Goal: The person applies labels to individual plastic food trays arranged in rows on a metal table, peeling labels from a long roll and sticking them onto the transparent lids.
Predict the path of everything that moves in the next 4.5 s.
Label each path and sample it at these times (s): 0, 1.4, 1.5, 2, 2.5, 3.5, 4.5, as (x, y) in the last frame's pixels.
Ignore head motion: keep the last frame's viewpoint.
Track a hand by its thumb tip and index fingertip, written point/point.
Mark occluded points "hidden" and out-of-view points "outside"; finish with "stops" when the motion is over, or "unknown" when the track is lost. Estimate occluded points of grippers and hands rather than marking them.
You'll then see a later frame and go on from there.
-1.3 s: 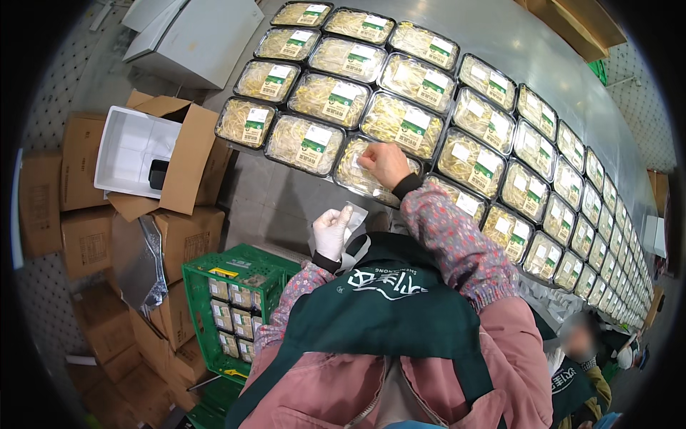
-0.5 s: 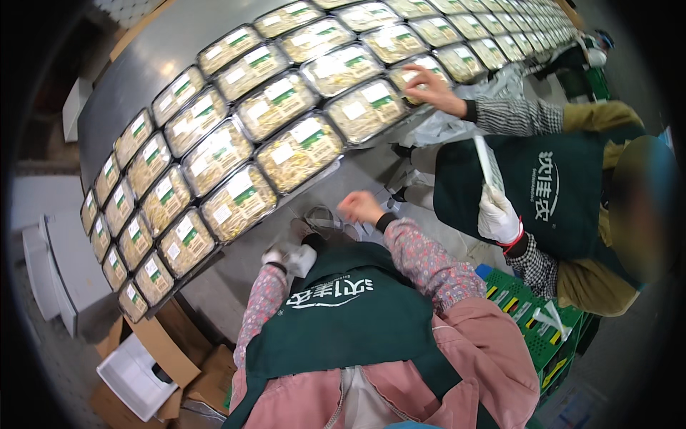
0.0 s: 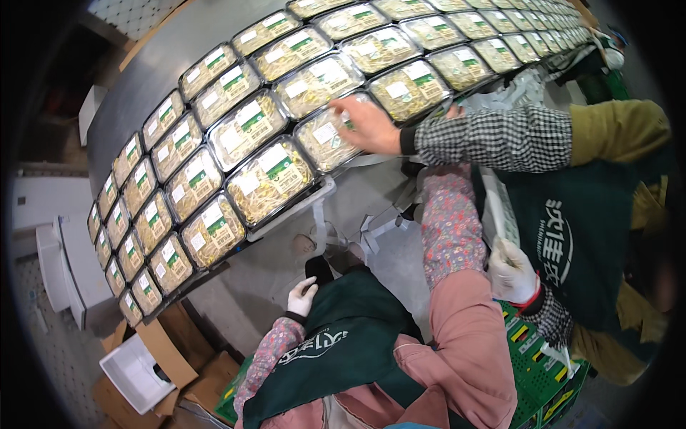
long strip of white labels: hidden (383, 199) (328, 257) (205, 316) (154, 333) (144, 323) (146, 280)
small white label: hidden hidden hidden hidden (153, 307) (146, 216) (142, 229)
left hand: (316, 287)/(314, 277) (317, 291)/(301, 274) (310, 292)/(277, 269) (193, 313)/(192, 301) (147, 330)/(144, 320) (127, 311)/(133, 302) (137, 265)/(137, 258)
right hand: (333, 131)/(327, 109) (392, 193)/(393, 191) (335, 247)/(333, 243) (200, 308)/(200, 306) (135, 292)/(141, 301) (141, 219)/(146, 217) (134, 195)/(138, 193)

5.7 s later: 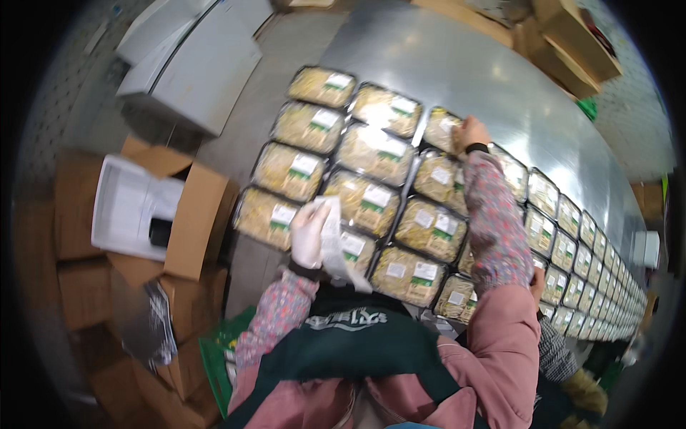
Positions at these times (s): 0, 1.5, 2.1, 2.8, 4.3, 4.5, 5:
long strip of white labels: (333, 242) (280, 278) (303, 270) (314, 231) (283, 226) (274, 234) (253, 261)
left hand: (324, 205)/(328, 204) (280, 263)/(289, 259) (305, 254)/(311, 251) (318, 219)/(322, 218) (278, 200)/(280, 197) (270, 213)/(273, 217) (248, 245)/(249, 236)
right hand: (442, 123)/(459, 126) (333, 239)/(337, 240) (323, 225)/(324, 224) (332, 192)/(333, 195) (320, 143)/(321, 141) (272, 208)/(275, 206) (251, 247)/(256, 246)

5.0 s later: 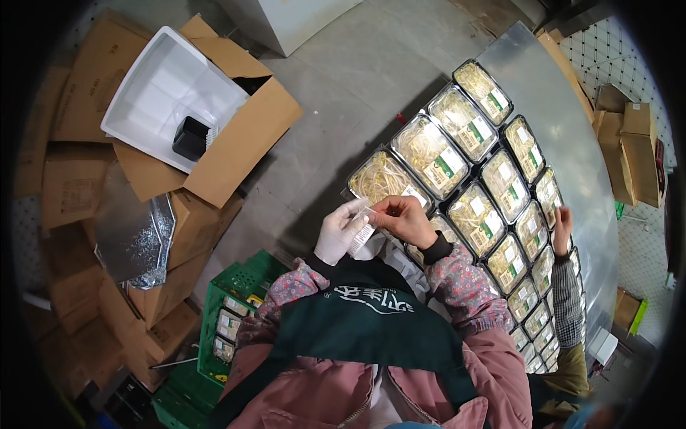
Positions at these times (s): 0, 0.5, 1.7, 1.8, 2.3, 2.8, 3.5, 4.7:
long strip of white labels: (362, 234) (355, 226) (390, 219) (386, 209) (394, 203) (394, 200) (400, 196) (388, 211)
left hand: (364, 214)/(364, 202) (352, 212)/(350, 217) (393, 207)/(398, 202) (392, 196)/(395, 191) (398, 184)/(398, 170) (395, 183)/(392, 186) (400, 187)/(404, 178) (387, 200)/(393, 192)
right hand: (372, 219)/(373, 218) (370, 200)/(371, 205) (423, 139)/(436, 144) (427, 144)/(443, 148) (424, 163)/(417, 166) (409, 179)/(405, 181) (420, 177)/(413, 159) (468, 100)/(470, 102)

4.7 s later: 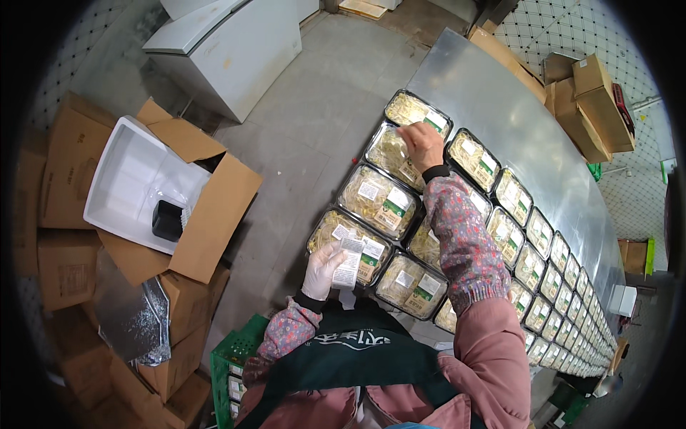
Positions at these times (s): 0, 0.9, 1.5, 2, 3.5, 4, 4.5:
long strip of white labels: (348, 264) (360, 245) (359, 255) (358, 251) (369, 254) (372, 254) (375, 252)
left hand: (344, 254)/(349, 245) (355, 221)/(360, 215) (363, 228)/(362, 227) (360, 231)/(358, 234) (399, 192)/(393, 185) stops
right hand: (402, 135)/(405, 135) (373, 220)/(371, 211) (374, 230)/(370, 224) (371, 226)/(370, 220) (396, 149)/(395, 145) (393, 144)/(391, 144) (388, 145)/(391, 144)

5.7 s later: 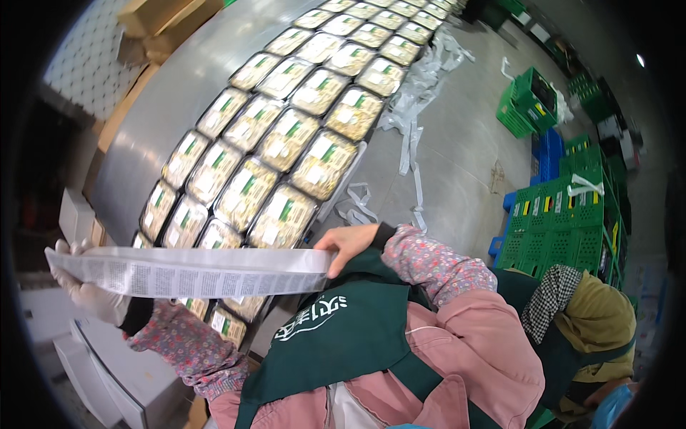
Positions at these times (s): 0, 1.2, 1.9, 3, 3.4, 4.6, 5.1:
long strip of white labels: (204, 273) outside outside (477, 16) (465, 6) outside outside
right hand: (332, 277)/(320, 269) (526, 98)/(514, 96) (505, 48)/(502, 43) outside (447, 3)/outside outside outside

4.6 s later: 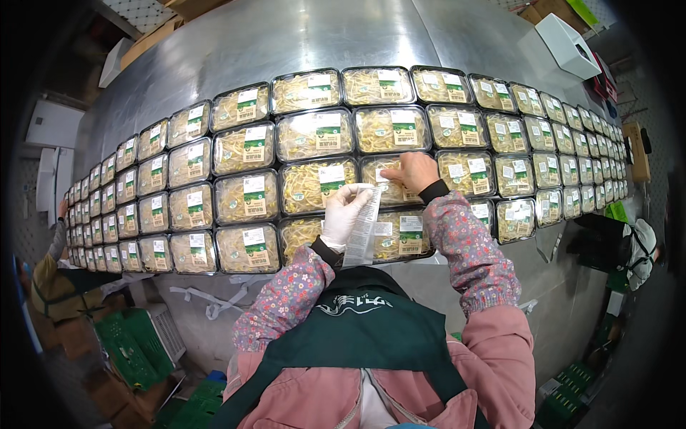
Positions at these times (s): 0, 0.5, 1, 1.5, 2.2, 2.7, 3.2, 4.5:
long strip of white labels: (363, 225) (363, 222) (345, 201) (334, 211) (299, 216) (279, 216) (287, 227) (275, 244)
left hand: (369, 193)/(370, 190) (370, 185)/(372, 184) (344, 156)/(346, 165) (331, 166)/(335, 163) (290, 175)/(292, 172) (267, 180)/(266, 181) (278, 192)/(287, 189) (272, 235)/(278, 238)
right hand: (387, 173)/(407, 174) (389, 127)/(392, 132) (364, 140)/(368, 148) (364, 82)/(375, 82) (298, 82)/(303, 85) (278, 148)/(283, 155) (301, 131)/(315, 126) (286, 221)/(288, 222)

